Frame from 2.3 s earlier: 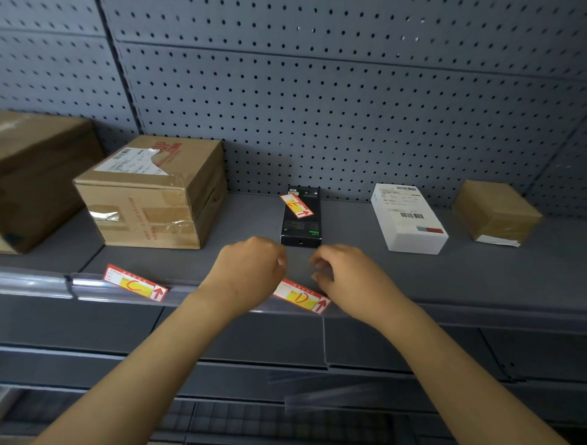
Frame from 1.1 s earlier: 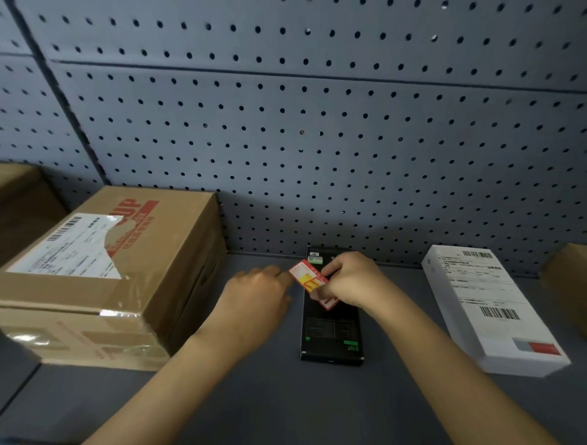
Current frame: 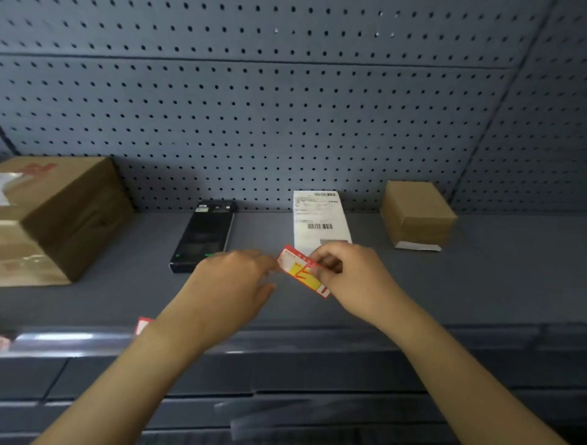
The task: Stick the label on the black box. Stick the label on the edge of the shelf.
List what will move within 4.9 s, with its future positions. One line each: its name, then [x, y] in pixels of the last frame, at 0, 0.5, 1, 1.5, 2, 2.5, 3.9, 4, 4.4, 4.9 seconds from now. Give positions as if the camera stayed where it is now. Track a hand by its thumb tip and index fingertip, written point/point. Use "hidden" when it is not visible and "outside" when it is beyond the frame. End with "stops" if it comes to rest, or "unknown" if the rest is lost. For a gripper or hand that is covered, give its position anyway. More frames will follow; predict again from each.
red and yellow label marked E: [305, 272] [353, 314] [346, 314] [340, 318] [335, 323] [335, 334] hidden hidden hidden hidden
left hand: [279, 272]/[288, 256] [326, 319]/[337, 311] [327, 324]/[336, 320] [321, 347]/[331, 327] [315, 342]/[331, 322] [308, 343]/[321, 326] outside outside outside outside
right hand: [313, 265]/[306, 261] [357, 310]/[353, 304] [347, 311]/[346, 304] [346, 314]/[344, 308] [340, 320]/[340, 316] [341, 326]/[329, 305] outside outside outside outside

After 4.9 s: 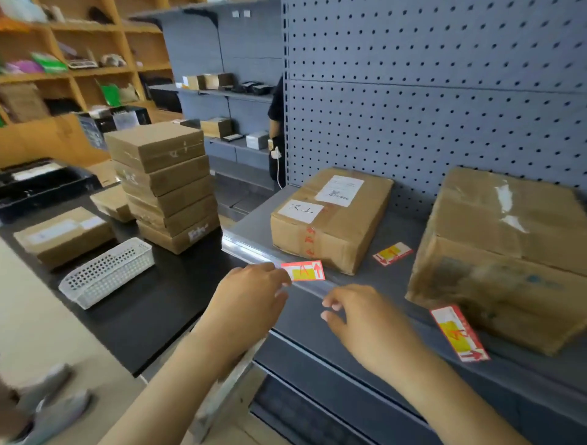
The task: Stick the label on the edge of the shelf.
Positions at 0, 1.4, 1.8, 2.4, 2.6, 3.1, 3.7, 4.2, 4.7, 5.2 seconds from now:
red and yellow label marked F: [393, 253] [381, 256] [411, 257] [498, 261] outside hidden hidden hidden hidden hidden
left hand: [291, 281]/[298, 272] [339, 193]/[347, 196] [330, 193]/[338, 195] [442, 260]/[453, 260] outside unknown
right hand: [322, 305]/[321, 300] [387, 254]/[388, 257] [390, 233]/[391, 237] [508, 270]/[506, 271] outside unknown

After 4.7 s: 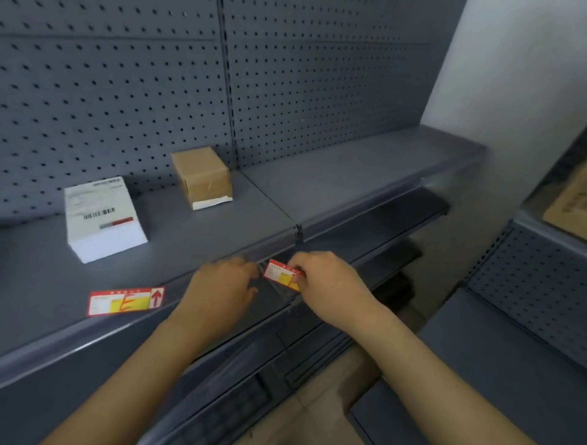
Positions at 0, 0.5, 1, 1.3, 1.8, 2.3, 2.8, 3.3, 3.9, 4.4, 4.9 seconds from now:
red and yellow label marked E: [126, 300] [126, 300] [126, 300] [126, 300] [126, 300] [126, 300] [126, 300] [126, 300] [126, 300] [131, 301] [136, 309]
red and yellow label marked F: [284, 274] [269, 242] [267, 233] [252, 227] [245, 246] [250, 246] [248, 255] [248, 260] stops
left hand: [259, 281]/[261, 264] [237, 286]/[242, 270] [240, 286]/[244, 272] [243, 260]/[246, 244] [243, 253]/[250, 244] [237, 231]/[239, 224] [229, 246]/[237, 245] [226, 294]/[237, 275] [185, 277]/[199, 262] [87, 302]/[97, 291] [84, 313]/[104, 309]
right hand: [302, 276]/[290, 270] [281, 235]/[274, 235] [279, 225]/[270, 223] [266, 225]/[258, 220] [254, 244]/[246, 238] [259, 243]/[260, 234] [263, 245]/[260, 245] [264, 246]/[260, 251] [255, 223]/[252, 224] [153, 291]/[152, 284] [158, 290]/[156, 296]

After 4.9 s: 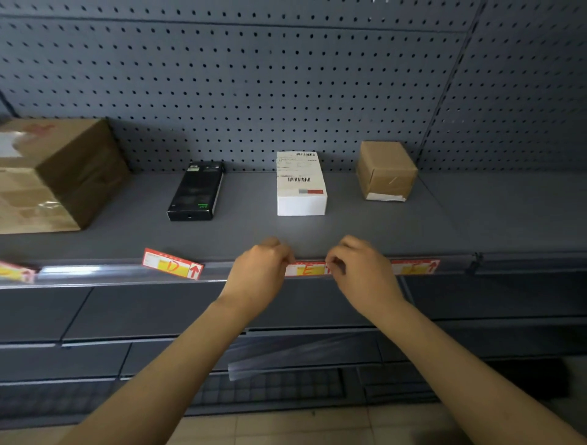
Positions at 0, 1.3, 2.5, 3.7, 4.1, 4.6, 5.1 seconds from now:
red and yellow label marked D: [172, 264] [178, 265] [187, 276] [213, 275] stops
red and yellow label marked C: [15, 272] [15, 272] [15, 272] outside [3, 279] [2, 280] outside
left hand: [281, 256]/[291, 259] [152, 252]/[164, 236] [139, 288]/[143, 283] outside outside outside outside
right hand: [333, 262]/[330, 266] [208, 271]/[207, 267] [189, 270]/[184, 270] outside/[2, 275] [13, 275]/[5, 275] [10, 275]/outside [5, 293]/outside

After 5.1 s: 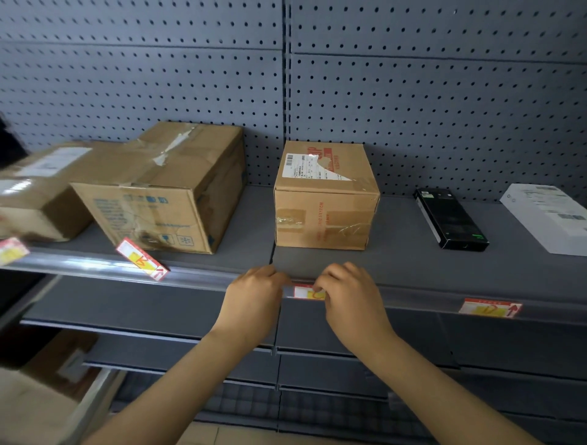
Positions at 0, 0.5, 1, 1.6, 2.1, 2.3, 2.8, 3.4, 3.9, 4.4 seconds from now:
red and yellow label marked C: [310, 293] [334, 293] stops
red and yellow label marked B: [142, 259] [142, 259] [152, 263] [155, 270] [161, 277] [161, 276] [143, 275] [151, 276] stops
red and yellow label marked A: [11, 250] [11, 250] [11, 250] [11, 250] [11, 250] [11, 250] [11, 250] [16, 251] [13, 256] [26, 263]
left hand: [267, 308]/[282, 299] [161, 287]/[171, 278] [114, 264]/[127, 249] [121, 257]/[126, 257] [115, 292]/[118, 283] [114, 279]/[126, 275] [91, 280]/[109, 274] outside outside outside
right hand: [338, 307]/[319, 299] [199, 277]/[192, 256] [148, 268]/[154, 257] [167, 268]/[157, 259] [176, 289]/[160, 278] [178, 285]/[164, 272] [151, 274]/[137, 271] outside outside [9, 252]/[10, 250]

